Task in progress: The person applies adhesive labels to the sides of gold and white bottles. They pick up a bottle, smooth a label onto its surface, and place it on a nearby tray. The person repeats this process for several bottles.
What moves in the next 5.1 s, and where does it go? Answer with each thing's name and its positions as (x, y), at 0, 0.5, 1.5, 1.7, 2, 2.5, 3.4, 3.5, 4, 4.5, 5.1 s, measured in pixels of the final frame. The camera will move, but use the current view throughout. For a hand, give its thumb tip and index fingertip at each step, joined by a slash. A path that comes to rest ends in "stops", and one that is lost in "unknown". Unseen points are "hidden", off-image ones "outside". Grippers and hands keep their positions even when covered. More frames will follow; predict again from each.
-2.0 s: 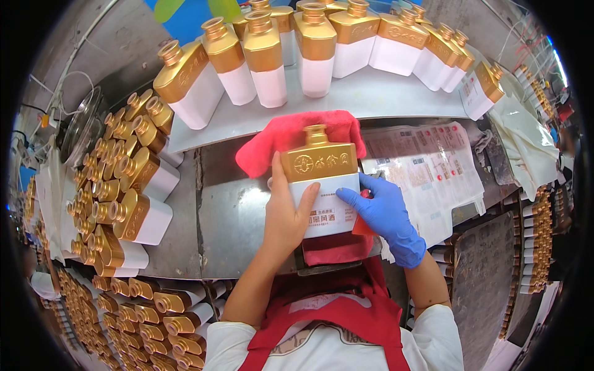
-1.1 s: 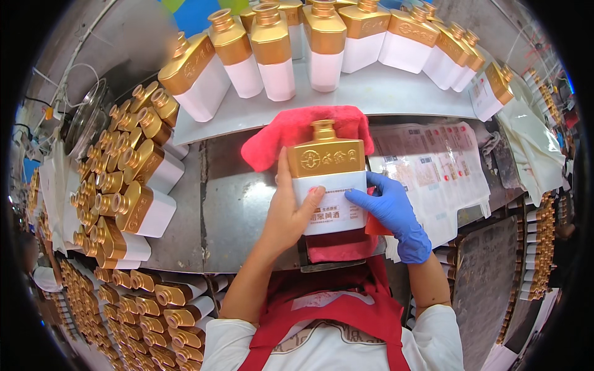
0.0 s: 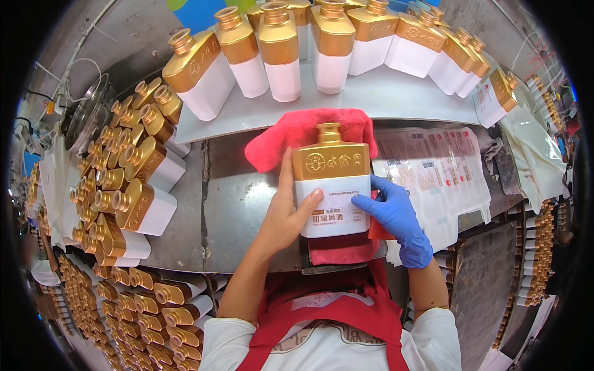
gold and white bottle: (332, 183) (334, 182) (337, 183) (336, 183) (337, 184) (337, 185) (328, 183) (325, 184) (315, 182) (315, 186) (333, 182)
red plastic scraper: (380, 227) (400, 210) (350, 207) (349, 206) (363, 203) (344, 196) (395, 271) (421, 290) (423, 279) (412, 282) (423, 291)
small clear label strip: hidden hidden hidden hidden hidden hidden (416, 241) (416, 241) (416, 241) (425, 249) (426, 254)
grey finger sleeve: hidden hidden hidden hidden hidden hidden (286, 192) (285, 194) hidden hidden (272, 186)
left hand: (319, 191)/(291, 149) (319, 194)/(289, 151) (314, 211)/(290, 156) (313, 211)/(289, 156) (317, 209)/(292, 156) (310, 193)/(294, 156) (282, 192)/(280, 161) (282, 195)/(279, 163) (273, 197)/(270, 170) (269, 201)/(267, 174) (294, 217)/(292, 183)
right hand: (353, 201)/(360, 179) (392, 180)/(384, 172) (349, 218)/(356, 188) (349, 218)/(356, 188) (364, 209)/(375, 182) (355, 214)/(347, 211) (405, 274)/(405, 263) (428, 270)/(431, 259) (432, 250)/(439, 248) (424, 256)/(421, 256) (426, 262)/(429, 258)

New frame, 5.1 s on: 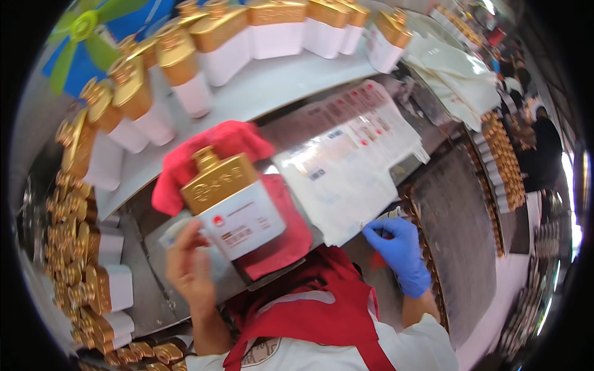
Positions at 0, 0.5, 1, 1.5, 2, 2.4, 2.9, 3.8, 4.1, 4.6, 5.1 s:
gold and white bottle: (230, 203) (230, 203) (230, 203) (230, 203) (230, 203) (228, 204) (222, 208) (223, 224) (224, 223) (210, 235) (223, 241)
red plastic scraper: (379, 259) (321, 243) (263, 190) (265, 190) (264, 192) (265, 193) (272, 202) (297, 246) (298, 253) (301, 266) (306, 257)
small clear label strip: (362, 225) (239, 232) (207, 168) (210, 165) (207, 163) (211, 163) (208, 166) hidden hidden hidden hidden
grey finger sleeve: (175, 232) (212, 209) (179, 171) (183, 165) (166, 159) (187, 142) (185, 140) (192, 148) (192, 149) (192, 154) (206, 157)
left hand: (204, 251)/(191, 221) (230, 236)/(230, 229) (201, 176)/(199, 173) (204, 176)/(200, 172) (194, 173)/(185, 160) (210, 174)/(203, 157) (207, 179)/(201, 161) (204, 197)/(206, 168) (187, 190)/(207, 172) (196, 208)/(207, 187) (214, 219)/(217, 204)
right hand: (368, 231)/(371, 226) (259, 222)/(258, 216) (224, 164)/(229, 159) (225, 161)/(231, 157) (226, 160)/(232, 156) (227, 161)/(233, 158) (235, 188)/(217, 157) (261, 193)/(243, 189) (269, 220)/(239, 218) (272, 214)/(229, 176) (259, 209)/(233, 154)

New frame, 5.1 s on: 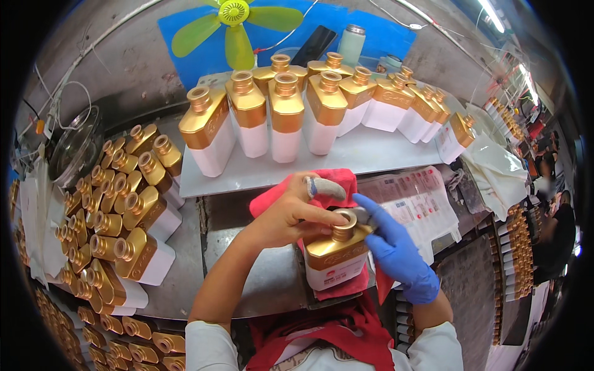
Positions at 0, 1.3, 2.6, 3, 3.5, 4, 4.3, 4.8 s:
gold and white bottle: (336, 254) (493, 257) (472, 285) (472, 285) (472, 285) hidden hidden hidden
red plastic scraper: (382, 282) (498, 267) (340, 233) stops
grey finger sleeve: (327, 188) hidden (308, 266) (326, 258) (336, 244) stops
left hand: (329, 237)/(349, 224) (268, 236)/(270, 215) (290, 267)/(308, 256) (314, 276)/(325, 257) (271, 325)/(275, 315) outside/(279, 368) outside outside
right hand: (371, 237)/(364, 194) (513, 245)/(519, 241) (346, 212)/(345, 206) (339, 247)/(332, 243) (394, 254)/(394, 247) (320, 344)/(298, 344) (302, 367)/outside (315, 357)/(312, 359)

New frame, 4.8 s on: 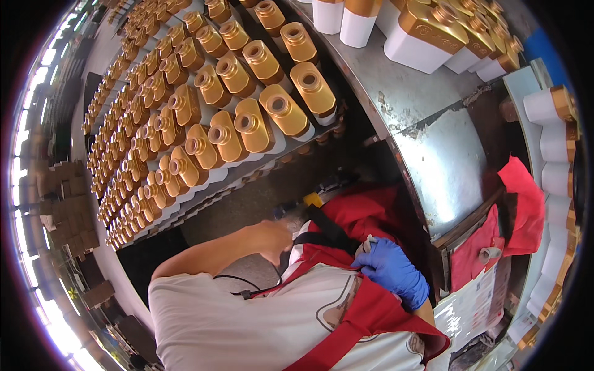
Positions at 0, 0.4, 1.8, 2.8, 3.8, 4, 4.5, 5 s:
black cable: (251, 286) (254, 263) (257, 281) (252, 283) (265, 276) (264, 278) (261, 277) (262, 272)
left hand: (279, 263)/(288, 249) (257, 260)/(264, 260) (278, 265)/(285, 258) (280, 263)/(287, 256) (302, 269)/(308, 258) (300, 274)/(303, 265) (295, 263)/(296, 260) (303, 259)/(300, 260)
right hand: (362, 270)/(357, 266) (362, 265)/(355, 262) (360, 261)/(350, 250) (299, 260)/(303, 256) (321, 263)/(324, 260) (317, 267)/(312, 256) (309, 276)/(311, 261) (319, 273)/(318, 266)

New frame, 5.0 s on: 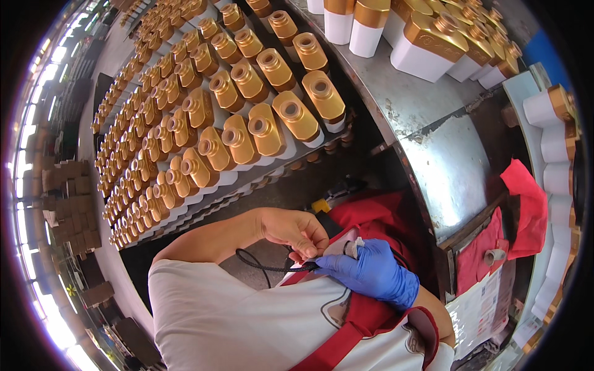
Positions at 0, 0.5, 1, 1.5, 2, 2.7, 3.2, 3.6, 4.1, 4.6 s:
black cable: (271, 269) (268, 268) (290, 249) (287, 208) (295, 206) (294, 200) (295, 192) (298, 191) stops
left hand: (313, 257)/(309, 259) (293, 249)/(299, 256) (273, 248)/(288, 243) (330, 218)/(337, 205) (332, 218)/(334, 195) (343, 212)/(352, 185) (338, 205)/(341, 189) (338, 201)/(339, 186) (341, 201)/(344, 188) (343, 203)/(346, 190)
right hand: (328, 272)/(327, 264) (348, 271)/(345, 266) (327, 262)/(320, 249) (346, 217)/(350, 192) (342, 214)/(347, 192) (320, 232)/(329, 196) (352, 207)/(354, 181) (344, 211)/(339, 193) (348, 206)/(337, 200) (346, 210)/(337, 207)

